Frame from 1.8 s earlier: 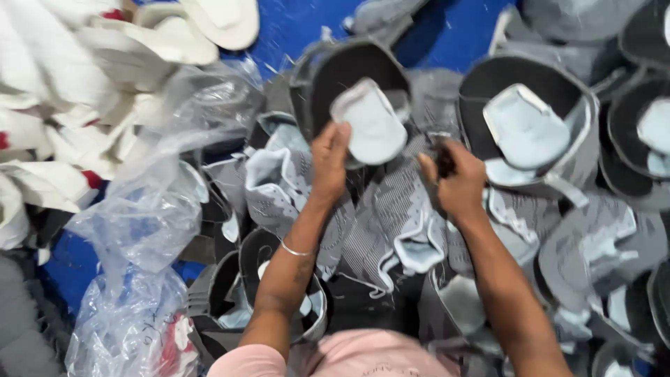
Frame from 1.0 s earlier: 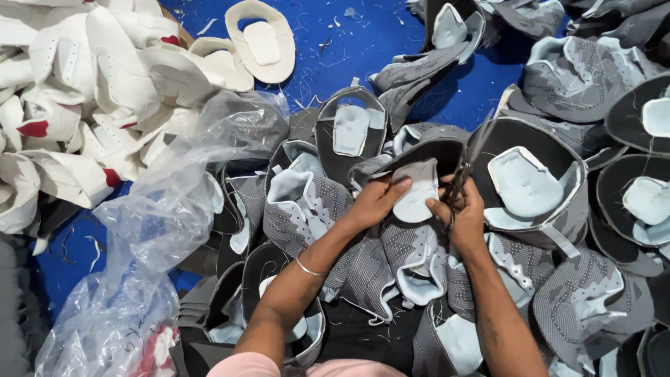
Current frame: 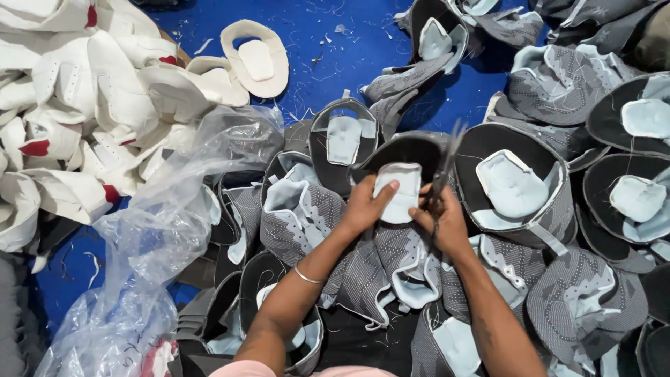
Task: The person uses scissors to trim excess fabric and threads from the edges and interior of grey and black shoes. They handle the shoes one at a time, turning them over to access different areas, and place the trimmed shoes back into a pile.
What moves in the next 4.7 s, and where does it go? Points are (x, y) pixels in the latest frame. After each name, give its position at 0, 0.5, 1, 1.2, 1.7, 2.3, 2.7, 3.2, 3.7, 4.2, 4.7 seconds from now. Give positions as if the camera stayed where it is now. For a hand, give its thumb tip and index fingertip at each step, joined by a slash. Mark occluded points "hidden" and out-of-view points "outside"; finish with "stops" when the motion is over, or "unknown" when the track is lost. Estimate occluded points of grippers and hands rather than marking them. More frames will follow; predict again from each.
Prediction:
large metal scissors: (443, 176) (490, 186) (477, 177) (470, 173) (456, 175) (495, 190) (450, 190) (401, 202) (401, 201) (397, 223) (397, 222)
grey and black shoe upper: (402, 176) (410, 189) (413, 175) (407, 166) (394, 195) (421, 181) (368, 166) (344, 149) (346, 148) (338, 145) (334, 147)
left hand: (392, 181)/(384, 173) (393, 205)/(392, 195) (410, 198)/(409, 179) (392, 184)/(391, 169) (379, 175)/(366, 157) (354, 183)/(358, 190) (364, 189)/(366, 177) (346, 183)/(348, 174) (345, 183)/(349, 174) (336, 178)/(363, 183) (341, 183)/(366, 190)
right hand: (412, 210)/(423, 193) (439, 201)/(461, 183) (436, 199)/(431, 185) (444, 200)/(440, 181) (425, 211)/(429, 187) (454, 213)/(460, 185) (413, 213)/(431, 191) (403, 221)/(414, 197) (407, 219)/(417, 204) (420, 244)/(387, 251) (424, 244)/(384, 253)

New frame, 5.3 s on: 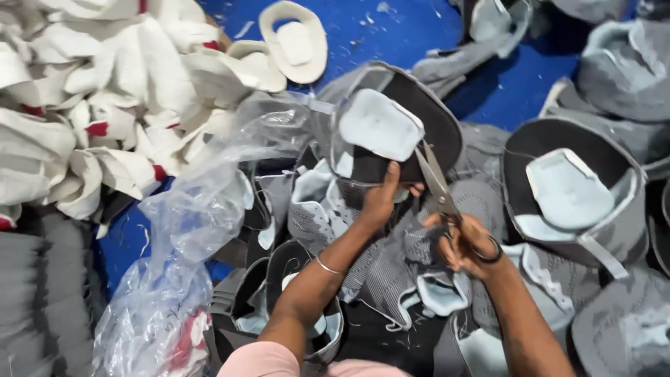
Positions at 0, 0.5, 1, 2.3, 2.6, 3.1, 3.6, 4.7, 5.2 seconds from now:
large metal scissors: (445, 201) (528, 173) (532, 169) (549, 188) (533, 192) (533, 193) (528, 191) (510, 183) (509, 190)
grey and black shoe upper: (394, 126) (362, 118) (460, 211) (442, 205) (437, 200) (431, 199) (426, 203) (437, 209) (431, 190)
left hand: (393, 165)/(418, 181) (368, 151)/(389, 157) (428, 195)/(439, 164) (381, 164)/(373, 136) (439, 215)/(436, 185) (433, 213)/(435, 186) (391, 165)/(383, 157) (417, 203)/(402, 194) (424, 229)/(423, 217)
right hand: (470, 224)/(427, 223) (511, 209)/(498, 191) (522, 195)/(501, 171) (507, 205)/(511, 180) (484, 217)/(495, 192) (485, 215)/(493, 194) (485, 211)/(491, 193) (465, 213)/(474, 192) (464, 208)/(477, 199)

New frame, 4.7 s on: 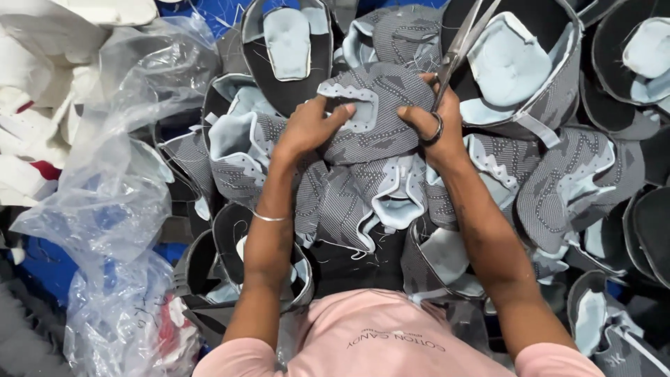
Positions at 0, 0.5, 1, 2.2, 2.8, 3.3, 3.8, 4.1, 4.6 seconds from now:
large metal scissors: (450, 61) (450, 69) (428, 87) (376, 114) (371, 145) (379, 143) (375, 144) (378, 139) (380, 140)
grey and black shoe upper: (375, 113) (362, 94) (295, 46) (345, 40) (345, 44) (338, 41) (349, 46) (353, 46) (357, 44)
left hand: (352, 112)/(334, 104) (363, 145)/(358, 132) (277, 87)/(267, 71) (311, 105)/(307, 89) (302, 110)/(300, 94) stops
right hand: (405, 111)/(412, 81) (403, 105)/(416, 89) (386, 112)/(417, 79) (385, 130)/(389, 113) (407, 177)/(370, 180) (416, 166)/(377, 178) (387, 186)/(369, 170) (412, 170)/(376, 173) (422, 166)/(379, 177)

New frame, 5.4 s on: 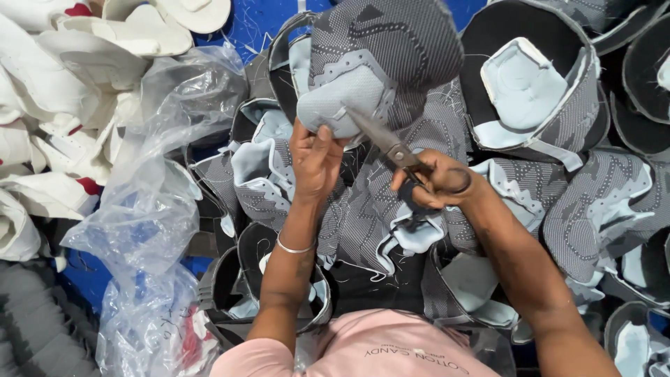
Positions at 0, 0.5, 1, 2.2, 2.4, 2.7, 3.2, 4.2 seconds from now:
large metal scissors: (399, 154) (399, 137) (393, 139) (391, 135) (395, 137) (394, 134) (486, 71) (510, 88)
grey and black shoe upper: (377, 63) (371, 62) (377, 72) (373, 84) (374, 83) (374, 86) (415, 91) (349, 79)
left hand: (323, 128)/(323, 102) (332, 126)/(332, 111) (328, 127)/(325, 110) (320, 115)/(319, 94) (321, 115)/(321, 96) (320, 113)/(322, 96) (372, 135)/(376, 103) (311, 119)/(329, 106)
right hand: (443, 175)/(397, 187) (390, 161)/(414, 133) (407, 158)/(414, 140) (398, 156)/(414, 136) (402, 154)/(413, 138) (407, 152)/(416, 138) (433, 123)/(436, 98) (454, 115)/(463, 93)

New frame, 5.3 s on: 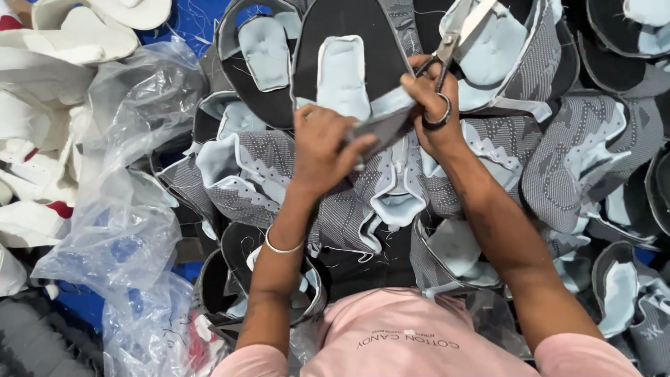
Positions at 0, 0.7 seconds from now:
grey and black shoe upper: (351, 82) (349, 97)
left hand: (367, 137)/(347, 116) (241, 110)/(259, 101)
right hand: (409, 83)/(411, 66) (409, 97)/(410, 82)

